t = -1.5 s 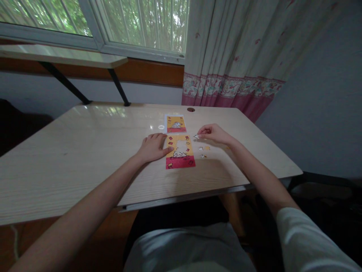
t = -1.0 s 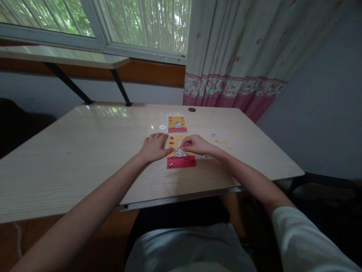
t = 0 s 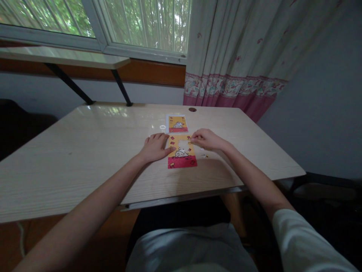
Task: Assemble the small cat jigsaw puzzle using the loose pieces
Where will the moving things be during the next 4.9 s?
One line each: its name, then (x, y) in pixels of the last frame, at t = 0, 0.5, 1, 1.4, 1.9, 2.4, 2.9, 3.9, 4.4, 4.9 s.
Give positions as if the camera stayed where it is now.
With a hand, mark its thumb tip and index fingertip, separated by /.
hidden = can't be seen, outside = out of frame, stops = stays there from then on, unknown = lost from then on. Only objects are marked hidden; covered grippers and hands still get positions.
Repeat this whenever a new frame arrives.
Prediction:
white puzzle piece with dark markings: (205, 156) (205, 156) (205, 155) (205, 155) (196, 141) (200, 141) (195, 142) (185, 147) stops
right hand: (191, 141)/(191, 144) (207, 158)/(208, 156) (208, 157)/(211, 155) (209, 156)/(209, 155) (198, 144)/(196, 139) (202, 142)/(201, 142) (196, 142)/(196, 142) (188, 145)/(185, 146) (188, 146)/(186, 147) (193, 143)/(190, 144)

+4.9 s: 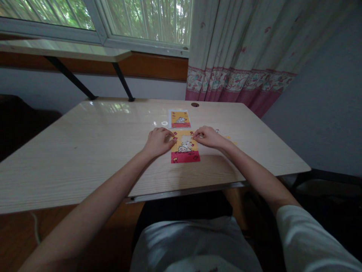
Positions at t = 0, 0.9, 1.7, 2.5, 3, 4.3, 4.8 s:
white and red cat-head puzzle piece: (217, 130) (217, 130) (217, 130) (216, 131) (211, 131) (186, 135) (185, 141)
right hand: (195, 138)/(193, 139) (194, 142)/(188, 144) (214, 128)/(211, 129) (216, 132)/(216, 132) (212, 130)/(210, 129) (189, 137)/(188, 134) (186, 143)/(187, 141)

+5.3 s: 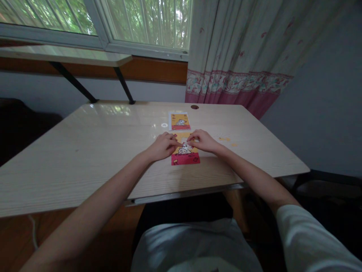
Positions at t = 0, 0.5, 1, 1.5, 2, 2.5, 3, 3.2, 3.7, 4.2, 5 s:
white and yellow puzzle piece: (205, 145) (205, 145) (205, 145) (205, 146) (204, 147) (196, 141) (187, 140) (188, 140) (191, 146) stops
left hand: (174, 147)/(183, 147) (175, 146)/(182, 146) (175, 146)/(183, 145) (180, 146)/(186, 146) (180, 146)/(186, 145) (182, 144)/(185, 145) (185, 142)/(184, 144) (185, 141)/(185, 143) (173, 140)/(174, 140) stops
right hand: (188, 143)/(187, 143) (186, 145)/(186, 145) (213, 135)/(212, 137) (208, 149)/(206, 146) (206, 150)/(205, 146) (197, 143)/(197, 141) (189, 142)/(187, 140) (190, 143)/(189, 140) (192, 149)/(191, 148) (192, 148)/(191, 146) (189, 148)/(189, 148)

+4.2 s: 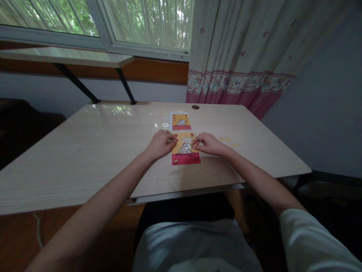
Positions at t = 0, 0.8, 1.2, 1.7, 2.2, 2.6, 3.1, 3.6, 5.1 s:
yellow puzzle piece with red spot: (222, 138) (222, 138) (222, 138) (222, 138) (222, 138) (222, 138) (219, 138) (207, 135) (187, 140)
right hand: (193, 148)/(192, 146) (190, 148)/(190, 148) (189, 147)/(190, 147) (208, 133)/(207, 133) (231, 134)/(233, 135) (225, 140)/(224, 138) (221, 142)/(220, 140) (207, 136)/(207, 134) (188, 140)/(189, 140)

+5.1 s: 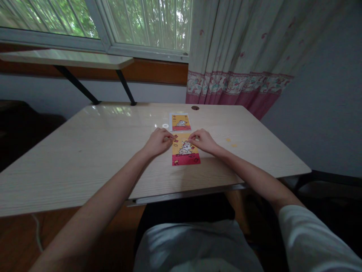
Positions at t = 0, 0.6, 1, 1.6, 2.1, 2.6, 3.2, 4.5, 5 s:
yellow puzzle piece: (213, 146) (213, 146) (213, 146) (213, 146) (213, 145) (200, 136) (187, 136) (190, 141) (189, 141)
left hand: (171, 140)/(175, 140) (174, 144)/(181, 143) (177, 145)/(181, 145) (169, 140)/(176, 139) (169, 141)/(176, 141) (179, 143)/(181, 144) (184, 139)/(185, 141) (177, 143)/(173, 134) (177, 144)/(173, 135)
right hand: (188, 141)/(189, 141) (188, 142)/(187, 143) (189, 143)/(187, 144) (214, 133)/(212, 133) (213, 150)/(212, 146) (201, 139)/(198, 136) (190, 140)/(188, 137) (192, 144)/(191, 141) (190, 143)/(189, 142)

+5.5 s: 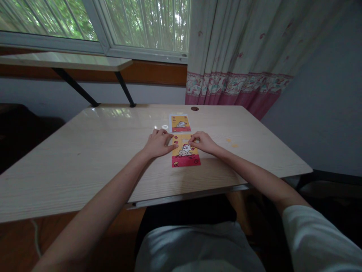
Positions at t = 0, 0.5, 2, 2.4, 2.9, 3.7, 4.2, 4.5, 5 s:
yellow puzzle piece: (228, 140) hidden (207, 135) (207, 137) (205, 142) (189, 134) (190, 131) (190, 132) (187, 138)
left hand: (178, 145)/(173, 136) (178, 146)/(173, 136) (175, 140)/(172, 133) (178, 132)/(178, 131) (181, 137)/(182, 140) (188, 137)/(189, 133) (187, 133)/(187, 129) (187, 134)/(188, 130) (177, 137)/(182, 137)
right hand: (189, 144)/(189, 144) (207, 134)/(202, 132) (207, 135)/(204, 135) (211, 138)/(209, 138) (207, 144)/(208, 142) (191, 135)/(192, 134) (192, 133)/(191, 128) (191, 134)/(190, 130) (191, 140)/(191, 138)

